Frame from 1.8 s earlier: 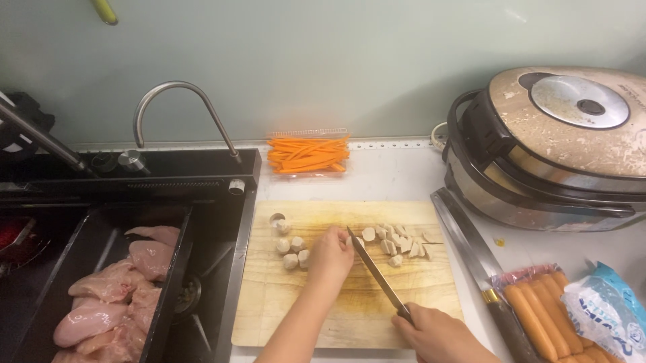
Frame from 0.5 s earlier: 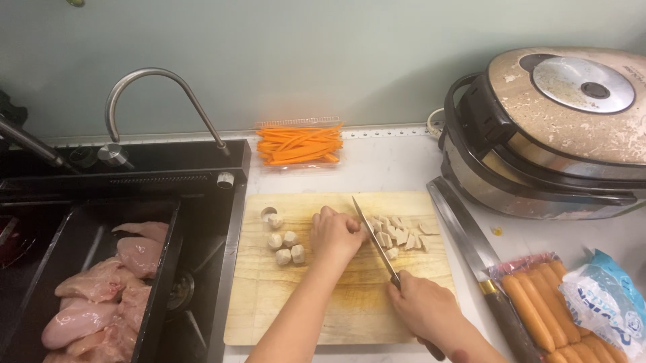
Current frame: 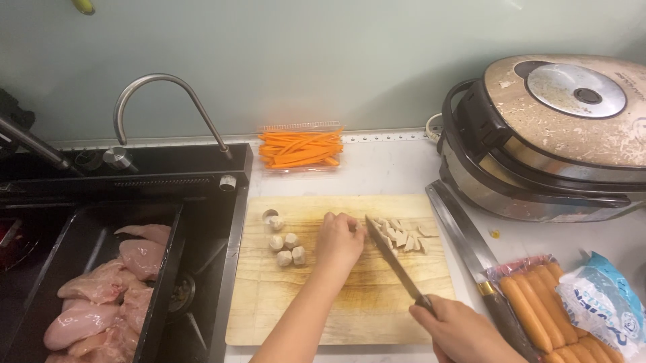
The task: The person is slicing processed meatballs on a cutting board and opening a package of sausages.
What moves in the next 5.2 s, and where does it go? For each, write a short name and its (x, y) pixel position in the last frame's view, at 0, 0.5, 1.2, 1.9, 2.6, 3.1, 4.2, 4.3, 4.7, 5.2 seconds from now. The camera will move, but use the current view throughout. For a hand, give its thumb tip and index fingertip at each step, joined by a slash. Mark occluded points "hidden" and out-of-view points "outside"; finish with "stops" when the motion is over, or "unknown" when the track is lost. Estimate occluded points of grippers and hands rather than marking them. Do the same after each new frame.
pointed kitchen knife with dark handle: (401, 272) (377, 274) (383, 261) (366, 268) (378, 281) (361, 268) (368, 276) (369, 280) (382, 258) (379, 258)
pale meatball: (299, 255) (318, 250) (344, 243) (342, 243) (338, 241) (337, 243) (346, 254) (340, 250) (355, 235) (353, 234)
left hand: (365, 230)/(357, 228) (324, 241)/(324, 218) (346, 256)/(352, 232) (344, 241)/(340, 244) (333, 239)/(332, 237) (337, 238)/(333, 241) (349, 256)/(340, 249) (341, 244)/(336, 247) (352, 237)/(347, 232) (355, 234)/(347, 233)
right hand: (414, 308)/(427, 328) (390, 307)/(406, 326) (391, 297)/(403, 317) (374, 299)/(386, 318) (395, 319)/(409, 328) (369, 300)/(380, 319) (382, 310)/(399, 322) (384, 314)/(402, 325) (394, 292)/(404, 309) (388, 284)/(403, 301)

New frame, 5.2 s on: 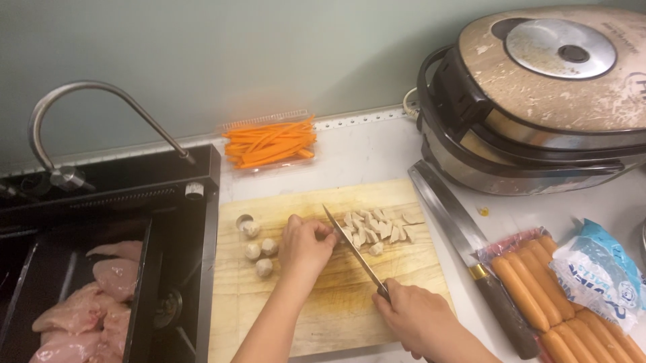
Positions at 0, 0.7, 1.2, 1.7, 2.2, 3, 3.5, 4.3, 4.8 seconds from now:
pointed kitchen knife with dark handle: (363, 263) (379, 282) (365, 261) (361, 272) (359, 269) (337, 272) (336, 270) (351, 281) (343, 281)
pale meatball: (270, 247) (270, 247) (270, 247) (294, 246) (318, 244) (322, 244) (324, 243) (316, 243) (318, 249)
left hand: (336, 238)/(328, 238) (325, 231)/(322, 234) (327, 253)/(322, 222) (272, 252)/(282, 240) (313, 253)/(312, 243) (311, 248)/(310, 256) (320, 249)/(311, 250) (311, 244)/(304, 248) (308, 254)/(308, 253)
right hand: (375, 291)/(392, 307) (398, 316)/(416, 330) (383, 303)/(396, 316) (379, 311)/(393, 324) (372, 303)/(387, 322) (346, 299)/(367, 312) (344, 292)/(363, 310) (365, 314)/(382, 338) (354, 314)/(367, 331)

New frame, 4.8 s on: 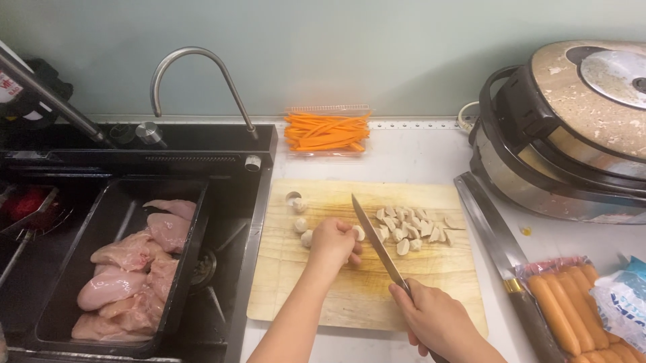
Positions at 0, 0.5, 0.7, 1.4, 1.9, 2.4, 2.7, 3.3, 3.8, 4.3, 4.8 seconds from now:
pointed kitchen knife with dark handle: (386, 259) (376, 259) (382, 266) (401, 258) (396, 257) (405, 265) (436, 246) (399, 252) (395, 249) (379, 257) (383, 263)
pale meatball: (358, 233) (359, 238) (360, 238) (377, 239) (380, 237) (375, 228) (394, 225) hidden hidden hidden hidden
pale meatball: (299, 206) (299, 206) (299, 206) (299, 206) (299, 206) (299, 206) (299, 206) (303, 200) (361, 233) (359, 238) (350, 229)
left hand: (354, 231)/(353, 231) (356, 231)/(355, 236) (360, 229)/(354, 236) (379, 237)/(368, 238) (381, 240)/(369, 241) (379, 238)/(367, 230) (395, 243)/(389, 219) (304, 209)/(305, 201) (363, 233)/(358, 230) (360, 235)/(355, 236) (353, 228)/(346, 226)
right hand: (393, 288)/(401, 308) (384, 283)/(398, 309) (397, 297)/(412, 319) (413, 292)/(425, 314) (407, 289)/(422, 311) (420, 298)/(436, 318) (440, 273)/(451, 302) (409, 281)/(416, 303) (401, 279)/(408, 301) (387, 284)/(398, 307) (398, 291)/(410, 315)

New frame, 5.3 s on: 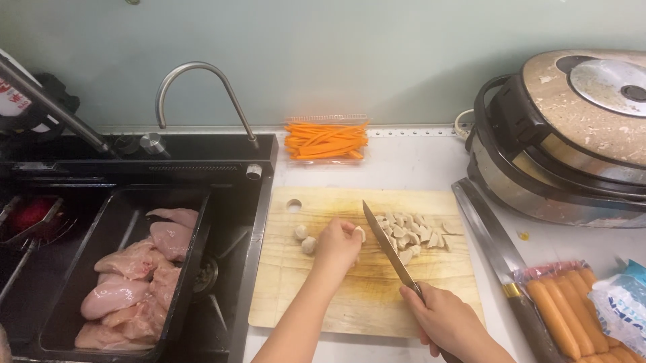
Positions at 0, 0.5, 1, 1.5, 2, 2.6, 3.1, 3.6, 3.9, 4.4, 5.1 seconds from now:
pointed kitchen knife with dark handle: (396, 261) (380, 262) (372, 261) (403, 257) (405, 253) (391, 257) (377, 259) (387, 270) (392, 260) (387, 257) (377, 259)
pale meatball: (300, 232) (300, 232) (300, 232) (300, 232) (300, 232) (300, 232) (300, 232) (300, 232) (300, 232) (322, 216) (356, 237)
left hand: (359, 227)/(350, 228) (356, 235)/(354, 243) (355, 235)/(350, 241) (354, 227)/(348, 221) (373, 246)/(367, 249) (355, 231)/(347, 223) (353, 230)/(352, 234) (355, 231)/(352, 237) (345, 221)/(345, 218) (331, 221)/(324, 208) (355, 233)/(350, 238)
right hand: (404, 289)/(411, 309) (389, 291)/(400, 313) (378, 283)/(389, 304) (411, 287)/(420, 312) (410, 283)/(420, 307) (402, 285)/(412, 310) (385, 287)/(398, 310) (403, 298)/(416, 321) (407, 294)/(425, 322) (400, 286)/(410, 309) (384, 286)/(396, 309)

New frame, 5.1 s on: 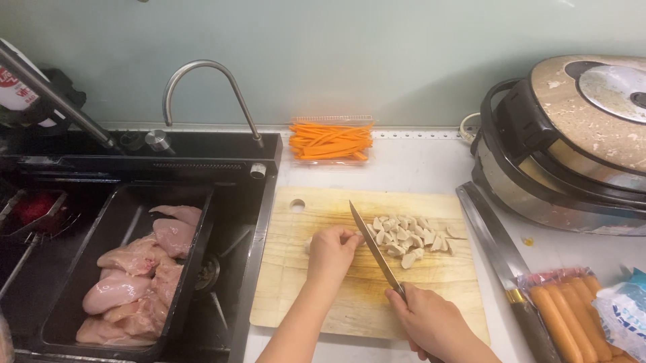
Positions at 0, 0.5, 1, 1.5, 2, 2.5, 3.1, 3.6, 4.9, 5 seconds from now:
pointed kitchen knife with dark handle: (382, 262) (375, 260) (379, 263) (370, 261) (398, 264) (397, 269) (404, 275) (409, 255) (371, 261) (367, 260)
pale meatball: (360, 239) (361, 236) (354, 239) (351, 241) (374, 249) (373, 250) (364, 234) (378, 230) hidden hidden
pale meatball: (308, 247) (308, 247) (308, 247) (308, 247) (308, 247) (308, 247) (308, 247) (308, 247) (346, 236) (345, 237)
left hand: (360, 235)/(355, 239) (359, 236)/(356, 240) (351, 231)/(348, 230) (350, 231)/(349, 239) (362, 248)/(355, 233) (374, 253)/(366, 250) (370, 243)/(356, 236) (382, 242)/(371, 209) (349, 232)/(343, 232) (348, 232)/(343, 234)
right hand: (389, 289)/(400, 313) (386, 287)/(397, 309) (388, 294)/(399, 319) (375, 283)/(382, 306) (416, 301)/(430, 322) (412, 305)/(431, 312) (421, 313)/(440, 327) (418, 287)/(428, 314) (377, 285)/(391, 306) (375, 284)/(389, 306)

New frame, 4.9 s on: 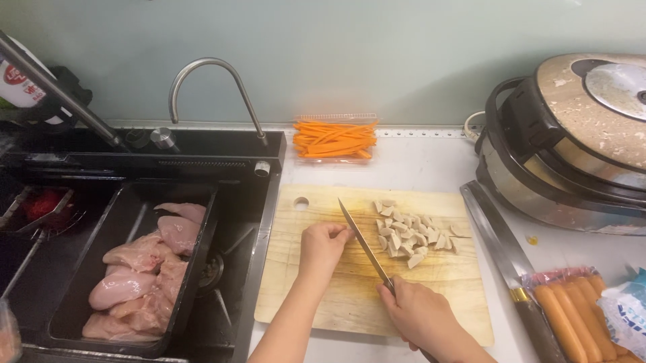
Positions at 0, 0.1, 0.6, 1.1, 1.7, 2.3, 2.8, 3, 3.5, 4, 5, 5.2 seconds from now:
pointed kitchen knife with dark handle: (373, 260) (370, 259) (380, 269) (392, 278) (369, 267) (383, 273) (391, 265) (390, 265) (397, 274) (407, 261) hidden hidden
pale meatball: (349, 235) (348, 235) (351, 243) (346, 237) (346, 244) (346, 237) (370, 245) (371, 246) (367, 241) hidden hidden hidden
clear plastic container of sausage pieces: (8, 333) (8, 333) (8, 333) (8, 333) (8, 333) (8, 333) (8, 333) (8, 333) (8, 333) (8, 333) (280, 232) (303, 223)
left hand: (351, 231)/(345, 231) (351, 231)/(346, 233) (344, 234)/(340, 230) (348, 238)/(345, 233) (344, 237)/(342, 242) (340, 234)/(334, 234) (372, 245)/(361, 243) (374, 247)/(362, 244) (372, 245)/(361, 243) (356, 242)/(351, 228) (242, 224)/(205, 229) (268, 218)/(246, 224)
right hand: (380, 284)/(393, 305) (378, 283)/(391, 305) (391, 295)/(408, 319) (410, 310)/(429, 323) (373, 292)/(386, 315) (396, 302)/(410, 329) (399, 295)/(412, 317) (397, 291)/(408, 314) (409, 309)/(426, 332) (417, 297)/(431, 302) (336, 220)/(339, 222) (330, 221)/(340, 211)

